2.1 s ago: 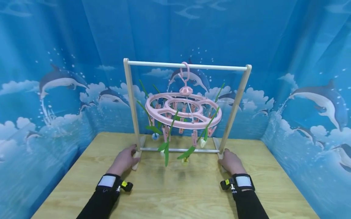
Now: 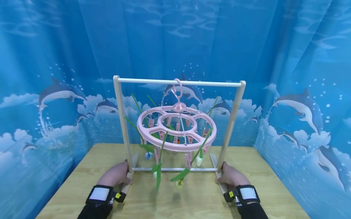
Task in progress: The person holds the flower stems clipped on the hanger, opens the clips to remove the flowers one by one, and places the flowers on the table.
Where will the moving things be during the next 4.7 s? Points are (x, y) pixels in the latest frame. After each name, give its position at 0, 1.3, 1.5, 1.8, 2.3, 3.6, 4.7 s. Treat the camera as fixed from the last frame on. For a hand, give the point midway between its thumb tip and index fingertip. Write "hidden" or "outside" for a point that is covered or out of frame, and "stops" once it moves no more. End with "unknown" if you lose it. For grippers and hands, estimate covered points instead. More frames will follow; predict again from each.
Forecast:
yellow artificial tulip: (190, 166) (190, 166) (190, 166) (190, 166) (190, 166) (190, 166) (180, 161)
left hand: (130, 175) (126, 178) (124, 172) (140, 163) (167, 166) (159, 147) (174, 170)
right hand: (217, 173) (223, 179) (228, 167) (222, 147) (208, 142) (190, 149) (203, 142)

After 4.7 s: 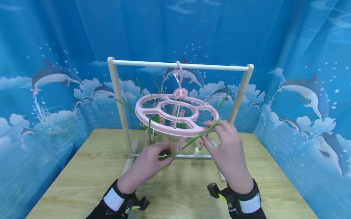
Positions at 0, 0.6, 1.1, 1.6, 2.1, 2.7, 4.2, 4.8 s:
yellow artificial tulip: (180, 150) (185, 154) (184, 152) (183, 153) (183, 155) (181, 155) (178, 157) (175, 159)
left hand: (174, 158) (175, 158) (171, 157) (171, 158) (171, 158) (169, 158) (161, 160) (161, 163)
right hand: (204, 131) (222, 137) (191, 146) (191, 149) (194, 151) (193, 148) (198, 159) (195, 161)

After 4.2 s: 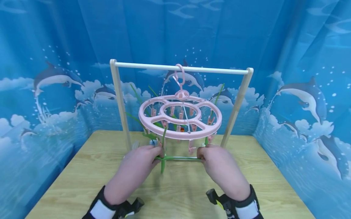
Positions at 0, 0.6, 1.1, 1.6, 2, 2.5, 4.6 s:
yellow artificial tulip: (178, 159) (175, 160) (175, 162) (174, 166) (173, 168) (172, 171) (171, 176)
left hand: (161, 162) (161, 164) (161, 166) (161, 168) (161, 171) stops
right hand: (198, 160) (195, 163) (194, 163) (195, 166) (195, 168) (193, 170) (189, 171)

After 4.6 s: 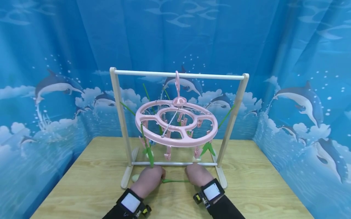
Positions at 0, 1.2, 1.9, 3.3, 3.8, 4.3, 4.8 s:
left hand: (162, 178) (169, 180) (170, 171) (157, 144) (160, 146) (166, 150) (165, 151)
right hand: (189, 176) (184, 181) (202, 164) (183, 147) (180, 149) (175, 152) (177, 151)

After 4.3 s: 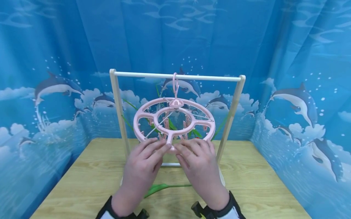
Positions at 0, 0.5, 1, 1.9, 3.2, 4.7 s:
left hand: (165, 150) (164, 151) (154, 144) (160, 146) (158, 143) (152, 143)
right hand: (174, 152) (176, 151) (184, 146) stops

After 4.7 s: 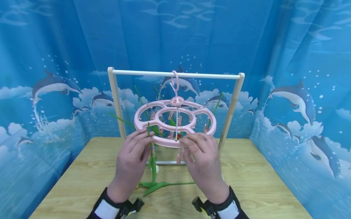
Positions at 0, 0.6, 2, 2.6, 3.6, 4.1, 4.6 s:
white artificial tulip: (152, 150) (152, 150) (152, 150) (152, 150) (152, 150) (152, 150) (176, 156)
left hand: (151, 142) (151, 145) (150, 139) (150, 139) (159, 146) (174, 158) (175, 162)
right hand: (182, 144) (183, 145) (185, 142) (185, 142) (180, 145) (183, 143) (197, 133)

